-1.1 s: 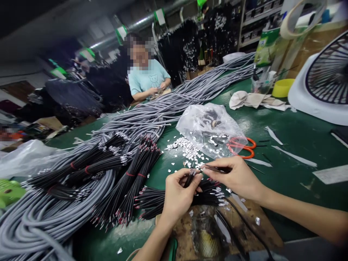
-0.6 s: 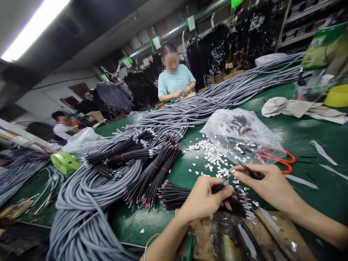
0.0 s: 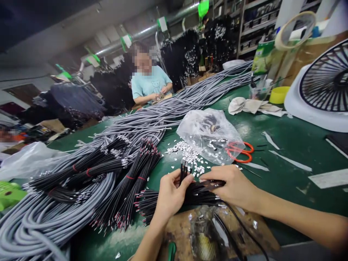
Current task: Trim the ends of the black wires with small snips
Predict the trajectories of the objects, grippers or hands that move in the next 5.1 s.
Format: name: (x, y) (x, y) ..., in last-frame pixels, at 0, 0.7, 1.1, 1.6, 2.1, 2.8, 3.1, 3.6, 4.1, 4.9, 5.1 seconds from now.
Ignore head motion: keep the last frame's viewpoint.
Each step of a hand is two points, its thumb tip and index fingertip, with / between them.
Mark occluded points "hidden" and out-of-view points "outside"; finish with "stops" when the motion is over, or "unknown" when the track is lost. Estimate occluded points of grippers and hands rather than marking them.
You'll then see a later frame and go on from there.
small black snips: (214, 183) (217, 175) (219, 174) (218, 175) (218, 176) (218, 173) (214, 178) (216, 172) (217, 177) (217, 170) (219, 176)
handful of black wires: (183, 173) (184, 179) (183, 179) (188, 181) (188, 182) (189, 180) (187, 177) (188, 180) (186, 180) (188, 182) (190, 182)
left hand: (194, 176)/(193, 181) (197, 179)/(195, 180) (197, 176)/(196, 184) (201, 180)/(200, 183) (201, 178)/(200, 183) (200, 179)/(203, 184) (198, 176)/(196, 181) (200, 180)/(199, 187) (198, 179)/(193, 186) (201, 180)/(197, 188) (203, 182)/(200, 182)
right hand: (209, 183)/(200, 180) (203, 172)/(196, 172) (205, 171)/(199, 172) (206, 175)/(199, 174) (208, 179)/(200, 175) (205, 172)/(202, 173) (209, 181)/(204, 181) (206, 172)/(201, 171) (203, 175)/(197, 172) (202, 176)/(202, 174) (205, 175)/(200, 177)

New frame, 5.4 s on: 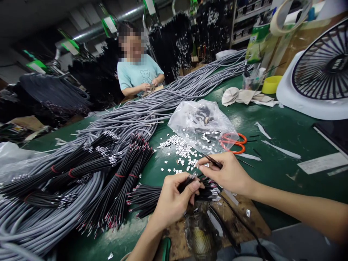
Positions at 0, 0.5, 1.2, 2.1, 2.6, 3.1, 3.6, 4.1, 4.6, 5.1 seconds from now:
small black snips: (213, 161) (208, 163) (211, 169) (211, 168) (209, 162) (211, 167) (210, 166) (214, 159) (209, 164) (210, 170)
handful of black wires: (185, 183) (181, 169) (177, 175) (183, 178) (178, 172) (177, 173) (181, 177) (177, 165) (183, 171) (183, 174)
left hand: (199, 180)/(201, 187) (190, 169)/(189, 178) (190, 171)/(190, 180) (197, 176)/(195, 181) (189, 168)/(191, 170) (190, 169)/(189, 172) (195, 172)/(193, 173) (190, 167)/(190, 165) (194, 169)/(194, 175) (194, 173)/(188, 182)
right hand: (201, 166)/(196, 169) (195, 171)/(191, 158) (197, 169)/(190, 167) (200, 169)/(194, 168) (197, 164)/(191, 155) (197, 166)/(191, 163) (197, 167)/(192, 166) (198, 160)/(197, 161) (197, 164)/(191, 159) (195, 171)/(190, 169)

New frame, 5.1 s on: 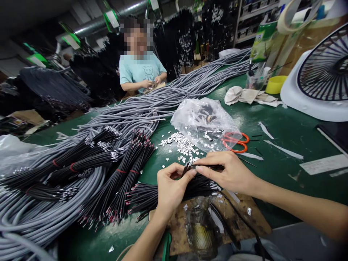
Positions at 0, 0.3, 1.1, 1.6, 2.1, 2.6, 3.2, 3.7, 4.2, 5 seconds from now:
small black snips: (213, 167) (213, 167) (214, 168) (217, 157) (214, 164) (215, 164) (214, 164) (215, 165) (214, 163) (212, 168)
handful of black wires: (185, 170) (186, 170) (189, 173) (184, 164) (185, 167) (182, 168) (190, 171) (186, 170) (187, 178) (190, 169)
left hand: (196, 170)/(190, 178) (196, 170)/(192, 174) (202, 175)/(196, 175) (194, 165)/(196, 169) (193, 166)/(189, 171) (192, 165)/(191, 174) (200, 171)/(197, 172) (197, 167)/(196, 179) (201, 170)/(201, 184) (196, 172)/(190, 177)
right hand: (198, 168)/(192, 166) (199, 166)/(193, 165) (202, 172)/(195, 167) (204, 158)/(200, 156) (200, 163)/(193, 160) (201, 163)/(194, 163) (203, 166)/(195, 163) (201, 166)/(195, 163) (203, 164)/(197, 163) (198, 167)/(192, 165)

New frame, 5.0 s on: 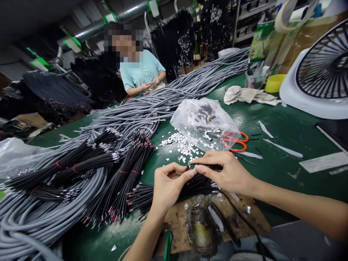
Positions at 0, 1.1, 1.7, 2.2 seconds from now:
small black snips: (211, 167) (214, 156) (213, 150) (214, 152)
handful of black wires: (189, 169) (199, 182) hidden hidden
loose pile of black wires: (149, 196) (149, 196) (185, 182) (179, 183)
left hand: (195, 171)/(189, 177) (199, 177)/(202, 187) (180, 186)/(185, 170) (201, 184)/(202, 168)
right hand: (197, 167)/(191, 165) (206, 158)/(199, 159) (206, 151)/(202, 150) (207, 153)/(202, 153)

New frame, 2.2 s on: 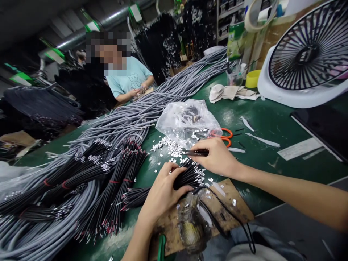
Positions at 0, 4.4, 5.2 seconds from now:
small black snips: (198, 152) hidden (195, 167)
handful of black wires: hidden (173, 174) (162, 175)
loose pile of black wires: (166, 187) (139, 207) (139, 207)
left hand: (190, 185)/(190, 169) (184, 174)/(184, 181) (175, 171)/(174, 176)

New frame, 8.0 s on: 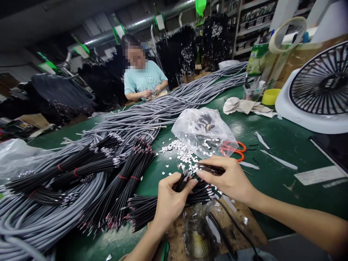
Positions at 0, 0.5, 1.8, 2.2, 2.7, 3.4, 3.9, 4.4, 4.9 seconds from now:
small black snips: (212, 170) (212, 171) (210, 177) (210, 171) (211, 174) (205, 170) (209, 176) (209, 172) (210, 173)
handful of black wires: (182, 182) (181, 182) (180, 179) (179, 179) (183, 181) (178, 174) (179, 176) (180, 178) (183, 180)
left hand: (195, 179)/(192, 189) (196, 180)/(191, 183) (192, 178)/(186, 183) (194, 179)/(191, 186) (197, 183)/(195, 187) (191, 177)/(186, 182) (192, 177)/(186, 181) (194, 179)/(191, 183) (196, 180)/(190, 188)
right hand: (199, 170)/(196, 169) (202, 175)/(197, 179) (197, 174)/(190, 171) (197, 173)/(194, 169) (202, 176)/(198, 180) (196, 173)/(191, 163) (197, 174)/(190, 172) (195, 176)/(193, 172) (198, 177)/(194, 175)

